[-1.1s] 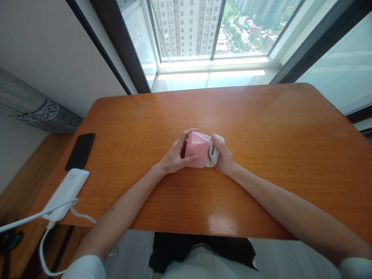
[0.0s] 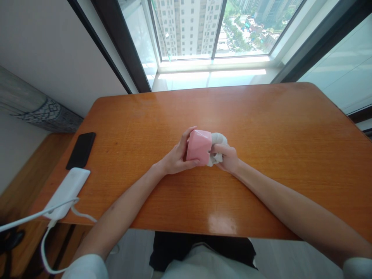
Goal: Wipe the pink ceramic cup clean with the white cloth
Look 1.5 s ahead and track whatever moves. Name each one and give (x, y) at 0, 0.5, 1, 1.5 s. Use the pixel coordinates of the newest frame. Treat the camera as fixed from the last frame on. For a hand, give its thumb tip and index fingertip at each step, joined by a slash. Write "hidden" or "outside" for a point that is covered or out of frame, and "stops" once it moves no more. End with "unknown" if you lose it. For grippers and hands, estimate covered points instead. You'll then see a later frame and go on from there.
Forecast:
left hand: (200, 166)/(195, 127) (194, 168)/(196, 127) (202, 171)/(196, 127) (192, 164)/(197, 128)
right hand: (209, 151)/(210, 152) (206, 155)/(207, 155) (208, 147)/(213, 149) (199, 163)/(204, 166)

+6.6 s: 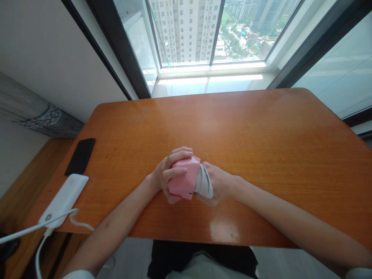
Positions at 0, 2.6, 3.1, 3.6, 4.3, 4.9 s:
white cloth: (203, 181) (203, 167) (203, 167) (202, 173) (204, 167) (206, 164)
right hand: (192, 189)/(194, 193) (194, 179)/(195, 182) (194, 170)/(191, 168) (193, 182)/(196, 186) (192, 178)/(191, 178) (197, 165)/(198, 164)

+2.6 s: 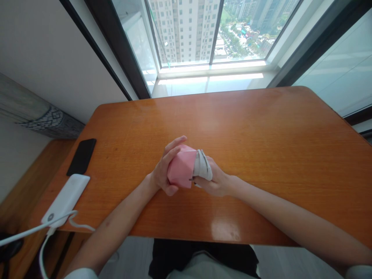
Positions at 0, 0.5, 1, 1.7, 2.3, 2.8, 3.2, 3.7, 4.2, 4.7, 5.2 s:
pink faceted ceramic cup: (181, 167) (183, 170) (182, 168) (185, 165) (188, 163) (181, 169) (184, 169) (187, 163) (184, 178) (189, 163) (185, 173)
white cloth: (202, 166) (202, 166) (202, 172) (204, 166) (206, 163) (203, 166) (202, 175) (206, 165) (202, 190) (206, 164) (202, 182)
left hand: (177, 199)/(177, 155) (187, 202)/(181, 169) (174, 210)/(179, 155) unknown
right hand: (193, 178)/(195, 181) (193, 169)/(191, 167) (192, 181)/(196, 185) (191, 177)/(190, 177) (196, 164)/(198, 163) (191, 178)/(192, 180) (194, 182)/(197, 188) (195, 164)/(195, 161) (191, 189)/(196, 194) (196, 163)/(197, 160) (193, 185)/(196, 191)

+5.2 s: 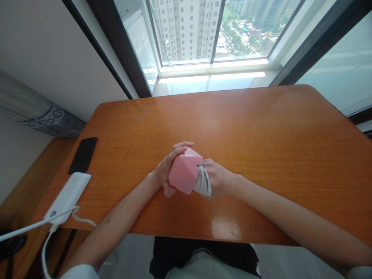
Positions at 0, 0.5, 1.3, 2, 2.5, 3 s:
pink faceted ceramic cup: (185, 171) (190, 159) (185, 162) (187, 158) (189, 156) (185, 159)
white cloth: (203, 181) (203, 175) (204, 166) (203, 171) (206, 157) (203, 168)
left hand: (169, 205)/(182, 150) (185, 196)/(181, 146) (171, 193)/(180, 141) unknown

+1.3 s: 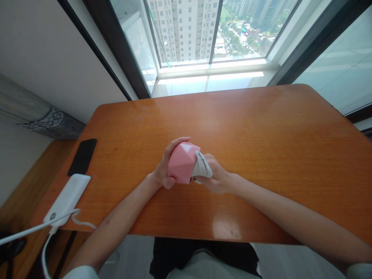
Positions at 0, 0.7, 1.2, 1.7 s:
pink faceted ceramic cup: (183, 163) (185, 159) (187, 156) (183, 160)
white cloth: (202, 167) (201, 171) (204, 157) (201, 168)
right hand: (193, 176)/(196, 182) (193, 175)/(196, 180) (195, 158)/(196, 155) (193, 172)/(197, 178)

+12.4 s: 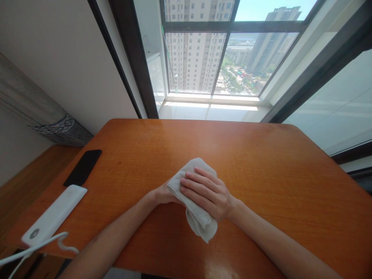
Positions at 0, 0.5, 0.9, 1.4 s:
white cloth: (194, 198) (204, 180) (198, 189) (191, 198)
right hand: (197, 202)/(181, 190) (202, 188)/(191, 169) (196, 192)/(186, 175) (192, 205)/(177, 190)

